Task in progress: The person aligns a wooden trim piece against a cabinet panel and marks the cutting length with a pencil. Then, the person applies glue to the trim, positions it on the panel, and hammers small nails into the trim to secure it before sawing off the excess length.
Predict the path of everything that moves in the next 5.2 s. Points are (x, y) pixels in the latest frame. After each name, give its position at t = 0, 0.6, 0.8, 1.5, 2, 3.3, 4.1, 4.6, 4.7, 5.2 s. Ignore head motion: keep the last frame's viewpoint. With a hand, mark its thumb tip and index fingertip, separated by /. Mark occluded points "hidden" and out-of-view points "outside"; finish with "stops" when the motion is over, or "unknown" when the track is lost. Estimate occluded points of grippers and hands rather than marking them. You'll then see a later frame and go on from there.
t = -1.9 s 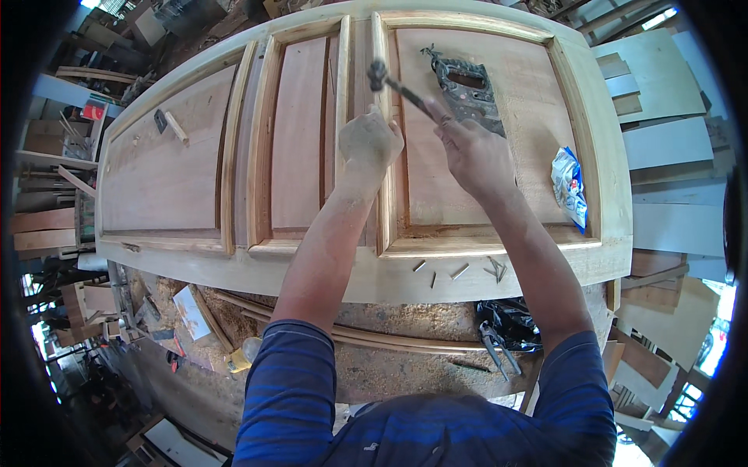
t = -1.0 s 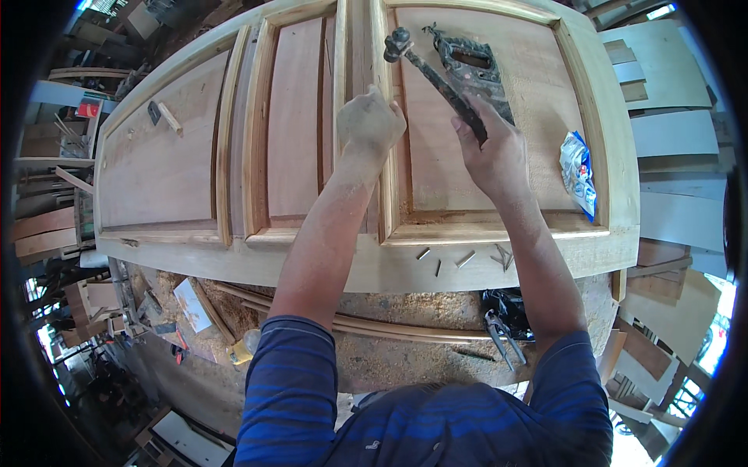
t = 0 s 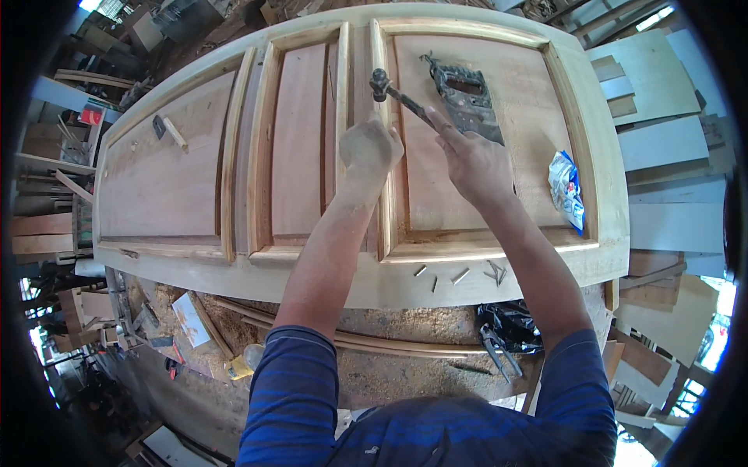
ball-peen hammer: (407, 103) (412, 109) (413, 75) (428, 68) (410, 112) (448, 146) (444, 180) (457, 193) (446, 215) (384, 249)
left hand: (393, 129)/(374, 128) (395, 130)/(377, 127) (393, 128)/(374, 126) (395, 128)/(376, 127) (393, 130)/(376, 130) (394, 138)/(369, 134) (366, 224)/(391, 212) (382, 222)/(407, 181) (383, 224)/(401, 171) (393, 214)/(405, 167)
right hand: (443, 145)/(429, 112) (445, 145)/(437, 112) (447, 135)/(438, 99) (456, 132)/(455, 91) (447, 149)/(432, 117) (468, 191)/(474, 156) (473, 227)/(477, 194) (495, 237)/(493, 207) (493, 258)/(486, 223) (455, 267)/(409, 251)

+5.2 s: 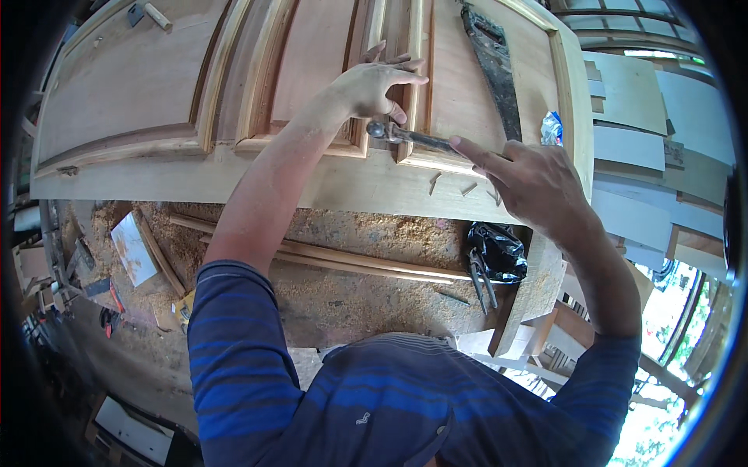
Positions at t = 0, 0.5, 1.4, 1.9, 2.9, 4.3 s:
ball-peen hammer: (423, 140) (514, 164) (505, 205) (500, 202) (493, 204) (495, 118)
left hand: (405, 121)/(425, 81) (406, 127)/(421, 104) (421, 179)/(422, 174) (429, 174)/(425, 172) (421, 176)/(420, 175) (387, 182)/(389, 180)
right hand: (493, 168)/(456, 143) (527, 219)/(533, 192) (508, 241)/(514, 222) (503, 242)/(509, 221) (499, 241)/(504, 220) (500, 169)/(504, 153)

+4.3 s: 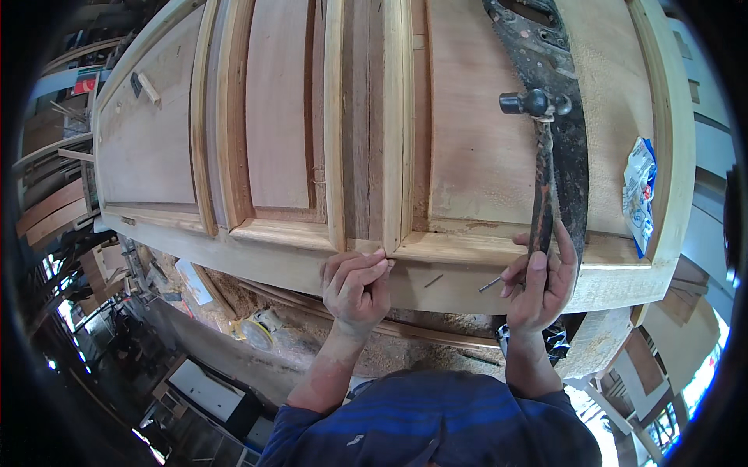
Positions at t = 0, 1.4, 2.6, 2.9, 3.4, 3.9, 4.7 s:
ball-peen hammer: (543, 169) (619, 237) stops
hand saw: (559, 99) (567, 123) (395, 369) (367, 343) (270, 401) (231, 442) (329, 400)
yellow angle grinder: (255, 333) (255, 333) (210, 296) (197, 305) (198, 315) (198, 315) (202, 301)
left hand: (389, 261)/(383, 267) (372, 223)/(365, 228) (227, 294)/(208, 286) (212, 297)/(191, 294) (209, 396)/(215, 383) (270, 402)/(257, 409) (224, 280)/(188, 277)
right hand: (541, 254)/(556, 220) (581, 197)/(567, 197) (428, 384)/(428, 378) (407, 367)/(416, 366) (342, 406)/(371, 399) (234, 435)/(253, 429) (319, 391)/(330, 392)

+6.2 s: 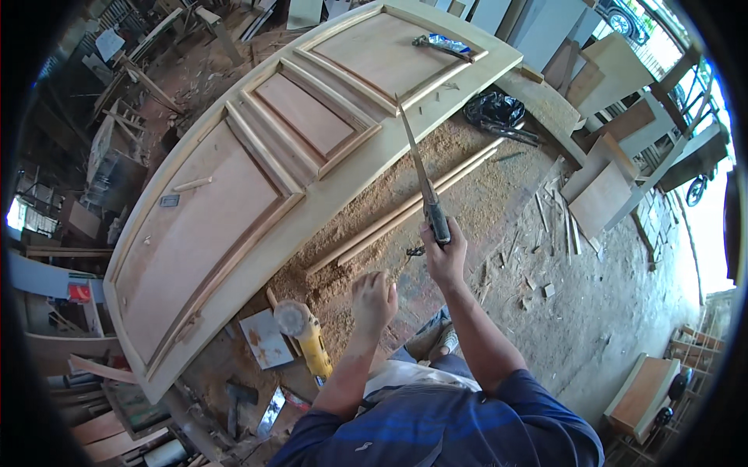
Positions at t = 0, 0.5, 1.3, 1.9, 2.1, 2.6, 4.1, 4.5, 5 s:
hand saw: (424, 184) (398, 170) (394, 170) (399, 153) (398, 157) (404, 143) (398, 163) (400, 148) (399, 178)
left hand: (395, 287)/(387, 272) (383, 136)/(381, 119) (392, 130)/(400, 107) (392, 127)/(398, 105) (392, 129)/(400, 107) (394, 126)/(399, 106) (386, 127)/(392, 110) stops
right hand: (424, 225)/(433, 231) (397, 200)/(403, 212) (388, 198)/(407, 186) (388, 180)/(409, 169) (387, 180)/(408, 167) (393, 165)/(415, 150) (388, 194)/(405, 177) (390, 173)/(407, 157) (391, 216)/(407, 195)

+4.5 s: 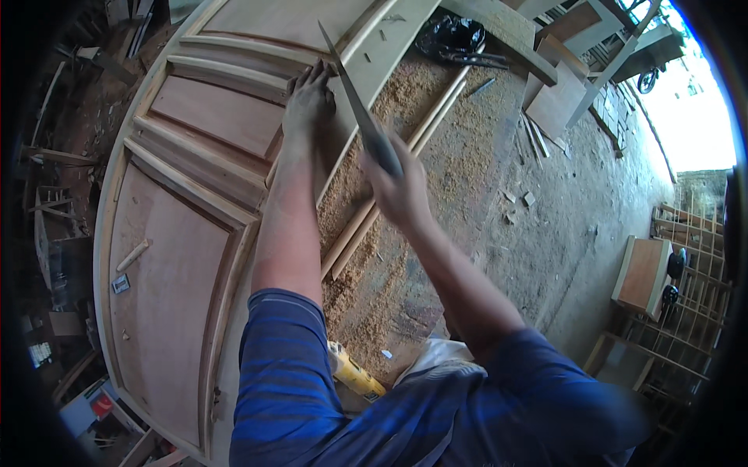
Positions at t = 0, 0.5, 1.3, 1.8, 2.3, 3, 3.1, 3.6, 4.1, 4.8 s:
hand saw: (365, 117) (377, 157) (365, 114) (363, 100) (366, 134) (367, 122) (370, 133) (379, 163) (386, 162) (365, 127)
left hand: (326, 90)/(326, 66) (327, 87)/(328, 64) (328, 90)/(329, 65) (414, 164)/(425, 156) (430, 190)/(412, 202) (434, 170)/(422, 197) (430, 182)/(421, 210) (438, 224)/(427, 241) (446, 229)/(433, 243) (405, 166)/(401, 187)
right hand: (364, 156)/(376, 124) (385, 211)/(394, 176) (367, 156)/(376, 129) (375, 179)/(375, 164) (376, 210)/(382, 183) (363, 221)/(367, 195) (366, 232)/(371, 206) (385, 253)/(385, 243) (388, 263)/(388, 243) (359, 210)/(362, 199)

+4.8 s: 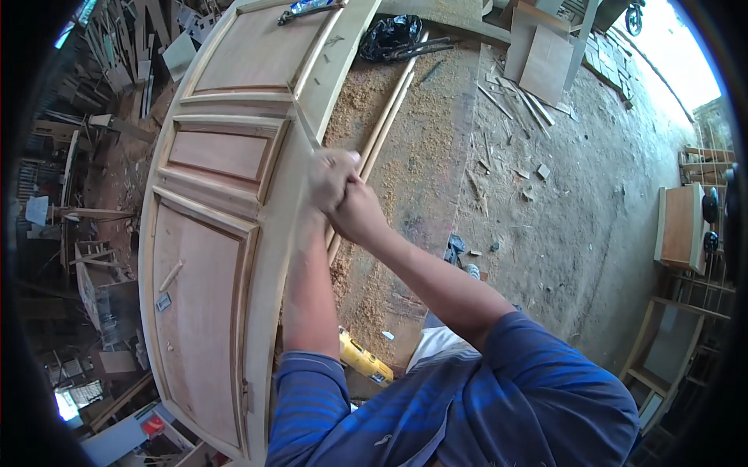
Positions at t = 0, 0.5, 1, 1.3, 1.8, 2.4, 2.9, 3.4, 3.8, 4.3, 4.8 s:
hand saw: (313, 138) (325, 155) (330, 156) (315, 142) (466, 197) (495, 162) (440, 108) (362, 53) (318, 55) (299, 68) (303, 69)
left hand: (348, 158)/(351, 176) (374, 184)/(375, 206) (378, 176)/(377, 199) (361, 157)/(363, 179) (332, 186)/(331, 179) (337, 111)/(303, 106) (337, 117)/(324, 113) (303, 109)/(299, 112) (314, 113)/(290, 109) (298, 123)/(285, 103) (296, 125)/(290, 107)
right hand: (327, 202)/(330, 194) (344, 224)/(346, 205) (346, 220)/(350, 210) (334, 201)/(339, 189) (479, 251)/(490, 204) (517, 202)/(518, 160) (479, 148)/(469, 114) (410, 75)/(397, 51) (366, 48)/(353, 43) (345, 39)/(337, 51) (347, 41)/(338, 48)

